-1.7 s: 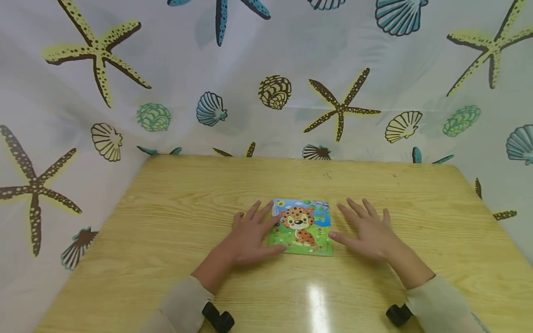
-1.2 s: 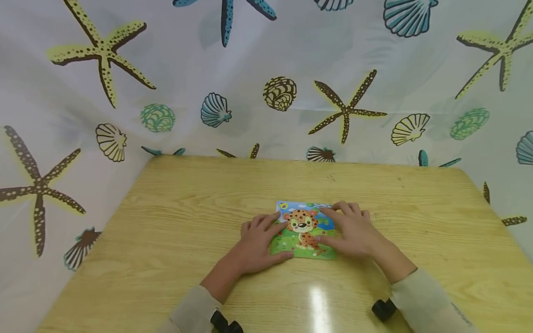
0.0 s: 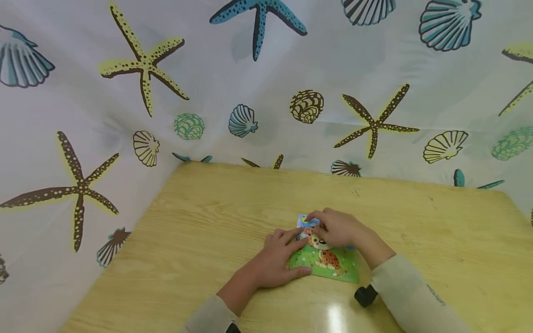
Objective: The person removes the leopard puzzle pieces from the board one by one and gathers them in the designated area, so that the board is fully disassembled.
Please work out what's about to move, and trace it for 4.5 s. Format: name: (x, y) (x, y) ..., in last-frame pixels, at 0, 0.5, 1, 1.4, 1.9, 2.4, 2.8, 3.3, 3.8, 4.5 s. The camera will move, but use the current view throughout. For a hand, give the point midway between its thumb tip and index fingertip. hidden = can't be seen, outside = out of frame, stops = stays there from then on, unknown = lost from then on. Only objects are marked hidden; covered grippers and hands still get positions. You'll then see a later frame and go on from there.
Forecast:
puzzle piece with leopard ear and yellow spot: (306, 223) (307, 223) (309, 221) (314, 221) (325, 223) (336, 225) (358, 226) (373, 232) (377, 233) (378, 233)
right hand: (291, 219) (287, 221) (286, 219) (291, 214) (305, 212) (318, 214) (339, 215) (348, 220) (351, 221) (339, 214)

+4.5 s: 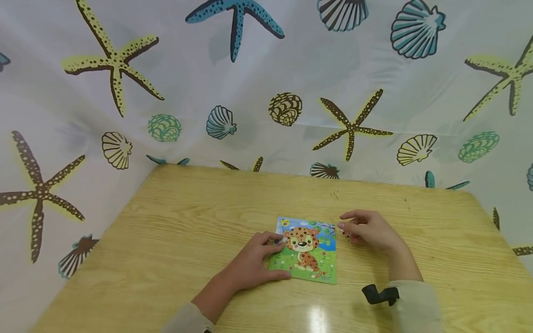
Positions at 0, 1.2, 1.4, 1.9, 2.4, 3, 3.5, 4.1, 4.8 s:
right hand: (319, 216) (279, 225) (278, 225) (277, 226) (286, 221) (291, 220) stops

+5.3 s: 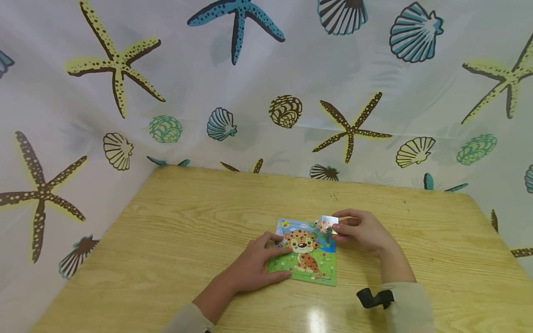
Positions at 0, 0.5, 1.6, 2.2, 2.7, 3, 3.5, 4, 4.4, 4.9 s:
puzzle piece with spotted leopard forehead: (327, 225) (358, 225) (379, 239) stops
right hand: (314, 216) (338, 217) (357, 230) (347, 214) (318, 219) (308, 224) (301, 229) stops

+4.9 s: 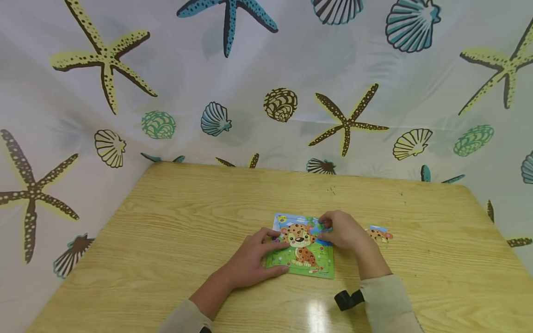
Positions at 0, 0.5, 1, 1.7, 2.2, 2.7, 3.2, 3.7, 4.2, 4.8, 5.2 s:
blue puzzle piece with green leaves: (319, 228) (319, 228) (320, 228) (318, 222) (322, 222) (340, 220) (367, 218) (394, 223) (408, 232) (411, 236) (410, 239)
right hand: (299, 223) (299, 224) (300, 225) (301, 213) (309, 210) (326, 209) (350, 206) (372, 210) (383, 218) (386, 225) (383, 215)

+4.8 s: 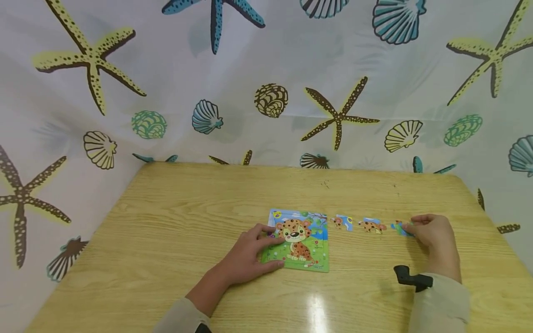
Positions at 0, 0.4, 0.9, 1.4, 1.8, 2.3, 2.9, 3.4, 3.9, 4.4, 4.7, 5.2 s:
right hand: (379, 217) (376, 208) (356, 198) (346, 199) (331, 198) (308, 205) (280, 218) (271, 223) stops

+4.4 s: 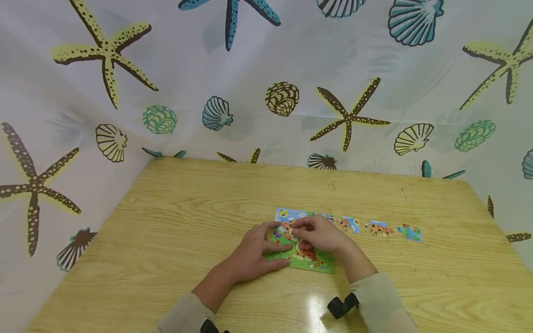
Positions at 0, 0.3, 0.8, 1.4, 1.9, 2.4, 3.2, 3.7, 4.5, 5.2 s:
puzzle piece with leopard cheek and purple flower: (283, 235) (283, 235) (283, 235) (283, 235) (283, 235) (283, 235) (286, 232) (288, 232) (321, 231) (345, 235)
right hand: (276, 224) (276, 224) (276, 223) (277, 223) (276, 226) (275, 223) (276, 221) (276, 222) (305, 220) (328, 225)

